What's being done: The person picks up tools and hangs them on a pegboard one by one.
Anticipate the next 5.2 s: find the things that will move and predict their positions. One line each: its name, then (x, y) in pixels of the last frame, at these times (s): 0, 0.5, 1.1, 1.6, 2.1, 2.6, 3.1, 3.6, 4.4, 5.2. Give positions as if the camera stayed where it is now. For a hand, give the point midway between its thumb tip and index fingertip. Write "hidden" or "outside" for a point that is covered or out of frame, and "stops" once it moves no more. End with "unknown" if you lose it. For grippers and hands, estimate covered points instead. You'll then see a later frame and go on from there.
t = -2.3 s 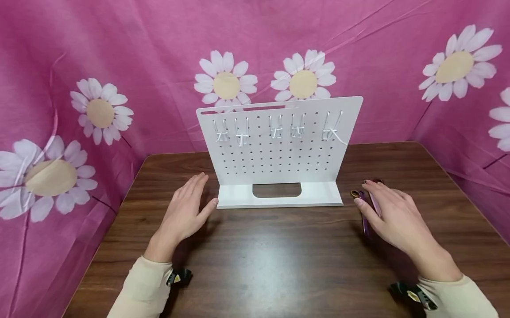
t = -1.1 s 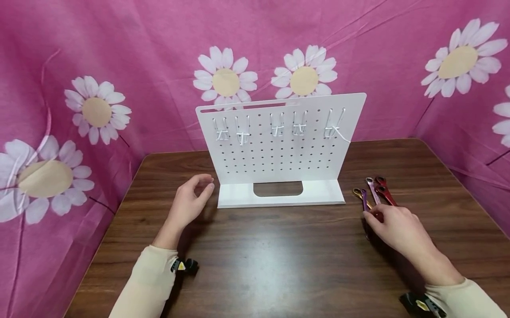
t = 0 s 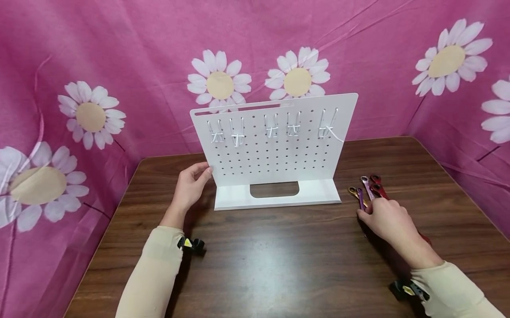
purple wrench: (363, 210) (363, 210) (364, 205) (357, 201) (344, 200) (333, 199) (314, 194) (298, 195) (279, 196) (257, 191)
right hand: (373, 218) (372, 218) (371, 210) (363, 204) (351, 204) (337, 201) (320, 196) (304, 199) (285, 200) (260, 196)

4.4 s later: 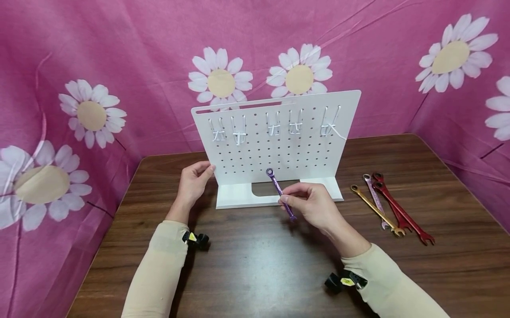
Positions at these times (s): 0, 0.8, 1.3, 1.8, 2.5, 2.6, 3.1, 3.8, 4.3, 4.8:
purple wrench: (281, 194) (259, 190) (243, 186) (231, 180) (224, 169) (224, 168) (223, 167) (224, 160) (224, 155) (225, 153)
right hand: (287, 199) (262, 195) (246, 191) (232, 184) (225, 172) (225, 170) (225, 168) (226, 162) (227, 158) (230, 159)

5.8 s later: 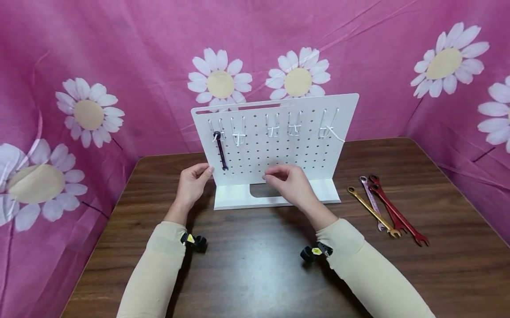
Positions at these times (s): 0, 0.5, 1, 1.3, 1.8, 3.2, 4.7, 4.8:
right hand: (270, 176) (284, 181) (302, 187) (313, 190) (331, 195) (369, 203) (379, 212) (379, 210)

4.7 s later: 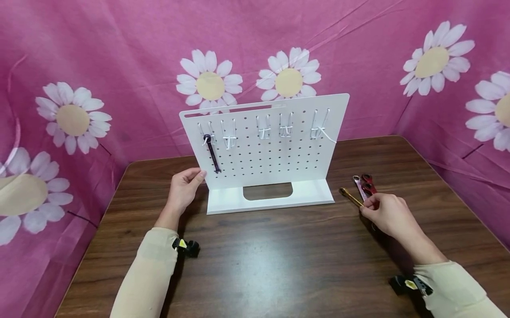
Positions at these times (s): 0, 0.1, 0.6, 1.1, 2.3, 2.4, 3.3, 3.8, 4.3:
gold wrench: (363, 209) (363, 208) (361, 205) (359, 200) (337, 199) (334, 199) (306, 199) (293, 196) (279, 191)
right hand: (372, 211) (372, 209) (370, 207) (364, 199) (341, 195) (338, 196) (311, 196) (298, 195) (284, 191)

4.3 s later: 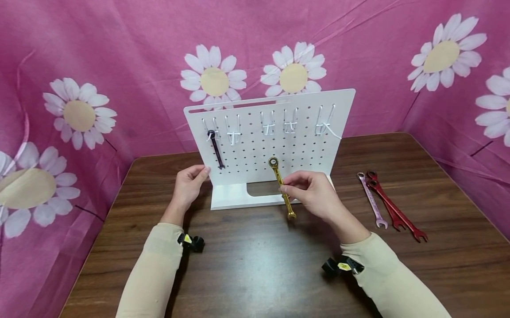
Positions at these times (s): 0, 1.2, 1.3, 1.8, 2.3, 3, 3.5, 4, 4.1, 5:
gold wrench: (283, 188) (254, 179) (251, 178) (242, 176) (242, 174) (241, 160) (240, 156) (238, 153) stops
right hand: (288, 188) (258, 181) (255, 180) (246, 176) (246, 173) (244, 160) (245, 157) (246, 162) (247, 164) (267, 174)

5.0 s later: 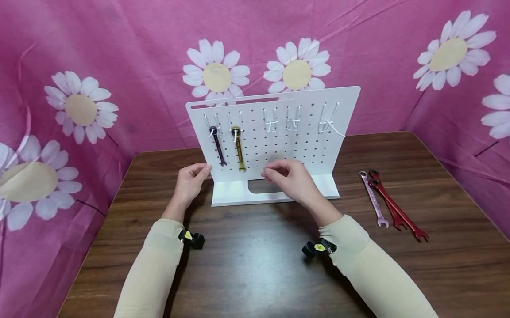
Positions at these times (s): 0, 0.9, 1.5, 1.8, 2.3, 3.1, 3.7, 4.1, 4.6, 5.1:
right hand: (269, 172) (295, 179) (325, 184) (346, 188) (369, 191) (385, 193) (381, 203) stops

